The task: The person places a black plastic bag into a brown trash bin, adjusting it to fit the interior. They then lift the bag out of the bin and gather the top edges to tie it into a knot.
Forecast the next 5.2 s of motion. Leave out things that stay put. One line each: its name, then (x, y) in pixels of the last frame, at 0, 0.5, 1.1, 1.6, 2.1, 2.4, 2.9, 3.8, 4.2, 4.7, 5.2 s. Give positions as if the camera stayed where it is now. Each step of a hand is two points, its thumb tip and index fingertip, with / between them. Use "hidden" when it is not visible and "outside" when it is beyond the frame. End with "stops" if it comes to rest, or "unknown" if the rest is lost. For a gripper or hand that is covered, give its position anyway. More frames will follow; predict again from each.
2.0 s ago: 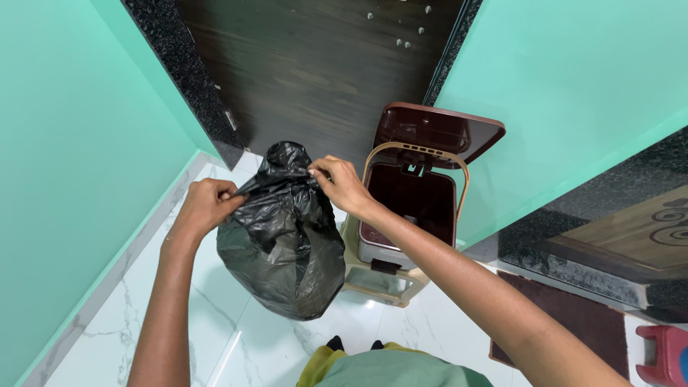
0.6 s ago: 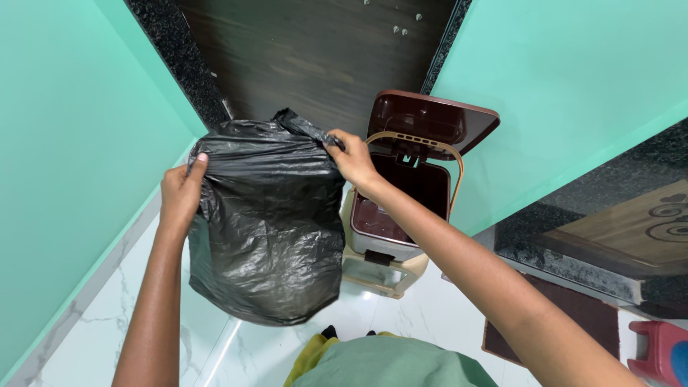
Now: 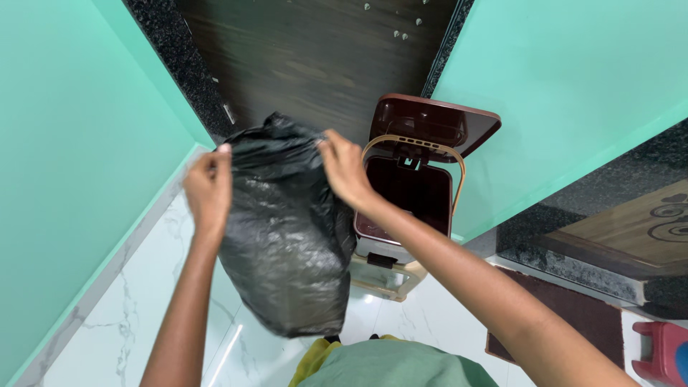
black plastic trash bag: (286, 224) (283, 225) (278, 217) (287, 231) (292, 236) (306, 247) (301, 224) (252, 186) (284, 205) (301, 212) (309, 208)
left hand: (226, 149)/(228, 161) (241, 155)/(238, 170) (210, 167)/(208, 148) (218, 176)/(218, 168) (249, 176)/(215, 142) (295, 193)/(276, 159) (251, 159)/(249, 159) (179, 150)/(175, 155) (290, 194)/(283, 158) (277, 178)/(281, 161) (291, 202)/(299, 166)
right hand: (320, 142)/(325, 145) (299, 156)/(303, 152) (304, 160)/(297, 147) (317, 173)/(311, 168) (311, 164)/(308, 165) (295, 161)/(291, 161) (309, 196)/(312, 180) (333, 183)/(330, 176) (308, 173)/(301, 159) (297, 186)/(287, 156) (310, 181)/(298, 164)

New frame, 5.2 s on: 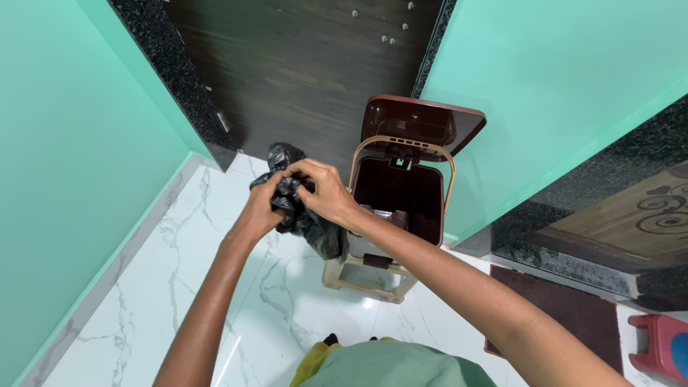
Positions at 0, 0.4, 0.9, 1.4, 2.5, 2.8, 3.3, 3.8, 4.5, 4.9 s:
black plastic trash bag: (301, 213) (290, 170) (310, 208) (283, 176) (276, 176) (306, 222) (314, 229) (287, 214) (288, 209) (276, 181)
left hand: (282, 207)/(289, 171) (254, 171)/(265, 163) (288, 208)/(288, 167) (260, 187)/(264, 159) (234, 171)/(213, 146) (298, 215)/(286, 176) (301, 194)/(301, 195) (284, 179)/(282, 177) (159, 210)/(170, 187) (147, 220)/(144, 217)
right hand: (300, 186)/(288, 170) (331, 190)/(321, 151) (301, 175)/(303, 160) (320, 182)/(319, 169) (317, 172)/(329, 169) (306, 183)/(314, 178) (297, 184)/(299, 173) (302, 199)/(300, 190) (386, 153)/(378, 147) (388, 149)/(389, 121)

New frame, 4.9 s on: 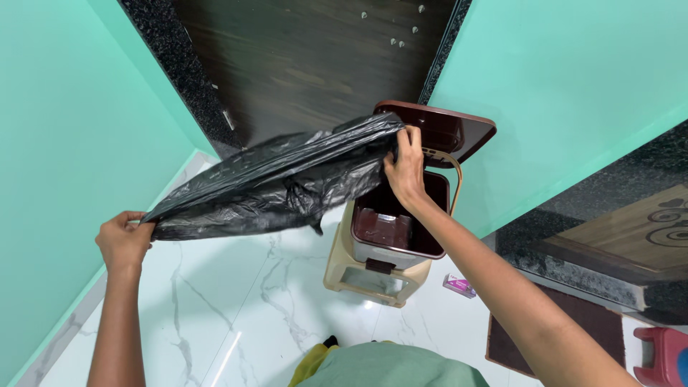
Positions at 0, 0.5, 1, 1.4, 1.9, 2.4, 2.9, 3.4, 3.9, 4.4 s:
black plastic trash bag: (279, 185) (268, 183) (287, 234) (287, 238) (284, 200) (276, 198) (286, 200) (301, 229) (292, 195) (290, 189)
left hand: (151, 221)/(148, 218) (149, 213)/(146, 188) (256, 195)/(254, 188) (251, 209)/(252, 186) (198, 210)/(194, 201) (217, 184)/(234, 190) (223, 184)/(229, 177) (286, 185)/(284, 180) (251, 146)/(250, 143) (260, 165)/(264, 158)
right hand: (392, 156)/(394, 129) (370, 154)/(364, 148) (304, 199)/(301, 182) (326, 179)/(320, 170) (354, 158)/(353, 155) (327, 173)/(331, 165) (329, 181)/(335, 171) (317, 192)/(313, 180) (304, 161)/(308, 152) (320, 158)/(314, 142)

